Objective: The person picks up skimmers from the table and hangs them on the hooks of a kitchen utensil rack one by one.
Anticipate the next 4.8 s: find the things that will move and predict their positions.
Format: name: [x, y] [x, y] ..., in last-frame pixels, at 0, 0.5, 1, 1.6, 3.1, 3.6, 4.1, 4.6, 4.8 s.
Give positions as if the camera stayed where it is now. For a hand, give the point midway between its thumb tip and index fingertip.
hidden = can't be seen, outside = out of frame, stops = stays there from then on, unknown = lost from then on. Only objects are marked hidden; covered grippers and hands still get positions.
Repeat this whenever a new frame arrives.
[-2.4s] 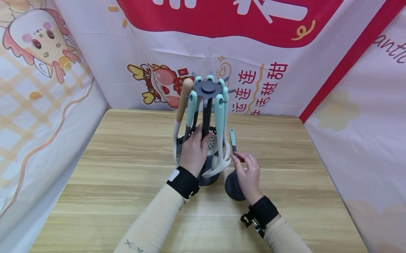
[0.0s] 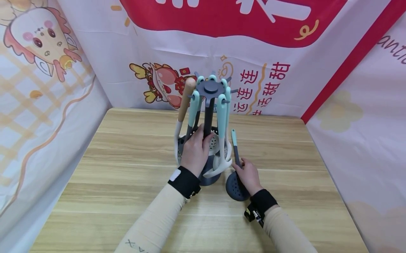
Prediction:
dark gray skimmer with teal handle: [237, 164] [238, 164] [237, 164] [240, 162] [246, 147] [246, 145] [250, 147] [248, 148] [247, 149]
right hand: [234, 161] [233, 160] [231, 161] [237, 157] [239, 149] [240, 150] [242, 154] [240, 157] [239, 159]

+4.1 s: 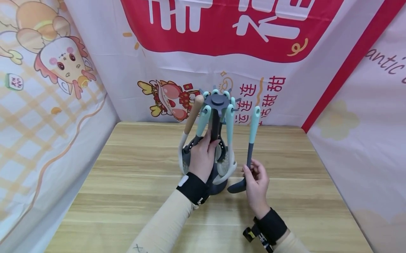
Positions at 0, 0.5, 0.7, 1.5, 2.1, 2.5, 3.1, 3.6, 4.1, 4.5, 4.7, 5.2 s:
dark gray skimmer with teal handle: [250, 154] [248, 156] [247, 156] [238, 160] [232, 160] [228, 159] [225, 158] [222, 157] [222, 155] [221, 151] stops
left hand: [213, 133] [215, 136] [215, 136] [215, 136] [215, 136] [215, 136] [214, 135] [213, 134] [213, 134] [211, 134] [208, 139] [203, 159]
right hand: [244, 162] [242, 165] [241, 166] [232, 171] [227, 171] [224, 171] [222, 172] [218, 172] [217, 168] [215, 165] [217, 164] [221, 166]

